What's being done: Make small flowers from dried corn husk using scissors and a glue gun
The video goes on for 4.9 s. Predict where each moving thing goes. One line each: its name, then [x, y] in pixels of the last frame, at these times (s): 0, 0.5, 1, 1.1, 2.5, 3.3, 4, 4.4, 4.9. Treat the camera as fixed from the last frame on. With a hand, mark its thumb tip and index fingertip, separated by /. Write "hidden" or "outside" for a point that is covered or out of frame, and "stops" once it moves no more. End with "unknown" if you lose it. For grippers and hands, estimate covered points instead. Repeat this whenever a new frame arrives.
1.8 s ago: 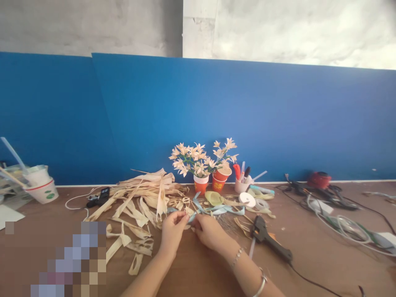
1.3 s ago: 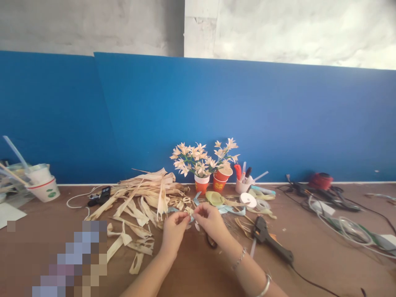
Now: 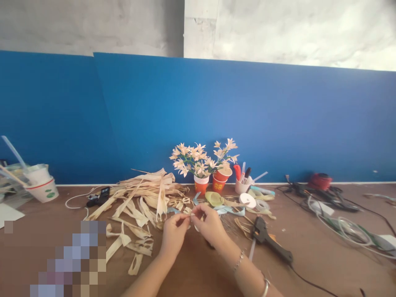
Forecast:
right hand: [196, 218]/[193, 216] [195, 210]/[193, 208] [196, 209]/[195, 213] [195, 209]/[195, 213] [194, 212]/[194, 210] [197, 208]/[196, 212] stops

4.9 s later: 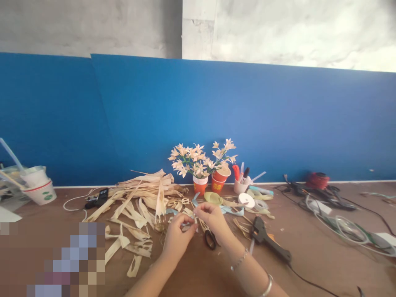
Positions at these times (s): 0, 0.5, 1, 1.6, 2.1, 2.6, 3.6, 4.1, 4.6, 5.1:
black hot glue gun: [264, 236] [264, 236] [260, 233] [224, 220] [207, 230] [207, 231] [207, 231] [207, 231] [207, 231] [209, 228]
left hand: [194, 223]/[194, 226] [193, 220]/[193, 225] [194, 220]/[194, 225] [192, 218]/[192, 223] [189, 218]/[191, 223] stops
right hand: [194, 210]/[197, 215] [196, 208]/[199, 213] [272, 241]/[269, 234] [219, 221]/[221, 225] [209, 233]/[210, 234] stops

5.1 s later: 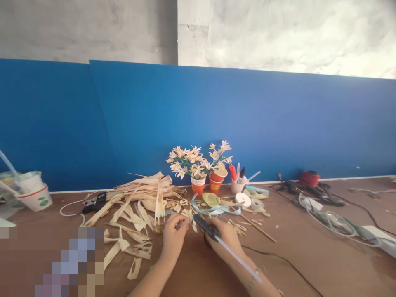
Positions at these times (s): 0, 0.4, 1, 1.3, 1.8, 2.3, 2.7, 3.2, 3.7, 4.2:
black hot glue gun: [207, 228] [221, 217] [258, 226] [262, 231] stops
small corn husk petal: hidden hidden [185, 229] [185, 229] [185, 227] [187, 216] [186, 218] [185, 219] hidden hidden
left hand: [187, 218]/[189, 223] [190, 223]/[192, 226] [183, 215]/[183, 217] stops
right hand: [210, 233]/[208, 234] [215, 224]/[215, 224] [267, 236]/[265, 229] [232, 217]/[227, 220] [190, 227]/[189, 229] [189, 215]/[189, 220] [187, 218]/[188, 222] [187, 222]/[187, 226] [196, 216]/[194, 217] [184, 221]/[186, 226]

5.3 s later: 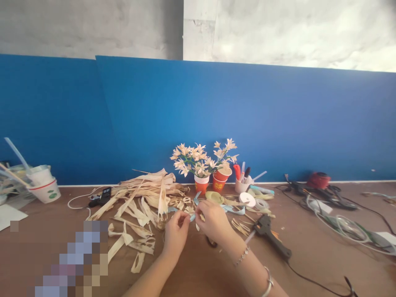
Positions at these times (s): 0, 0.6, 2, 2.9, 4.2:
black hot glue gun: [267, 231] [267, 231] [266, 231] [209, 226] [206, 229]
right hand: [200, 212]/[198, 215] [201, 211]/[198, 213] [279, 241]/[273, 235] [207, 229]/[207, 231] [209, 234]/[207, 233]

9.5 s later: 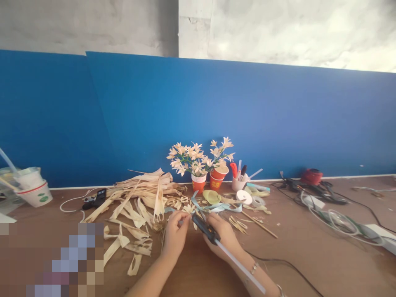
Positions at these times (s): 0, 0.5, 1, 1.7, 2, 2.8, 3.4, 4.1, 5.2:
black hot glue gun: [207, 229] [207, 229] [207, 229] [208, 225] [208, 225] [259, 228] [263, 231] stops
right hand: [209, 233]/[209, 234] [209, 233]/[208, 233] [208, 232]/[208, 233] [211, 229]/[209, 228] [211, 229]/[210, 227] [272, 237]/[263, 230] [198, 223]/[198, 225] [196, 207]/[192, 206] [192, 207]/[193, 206]

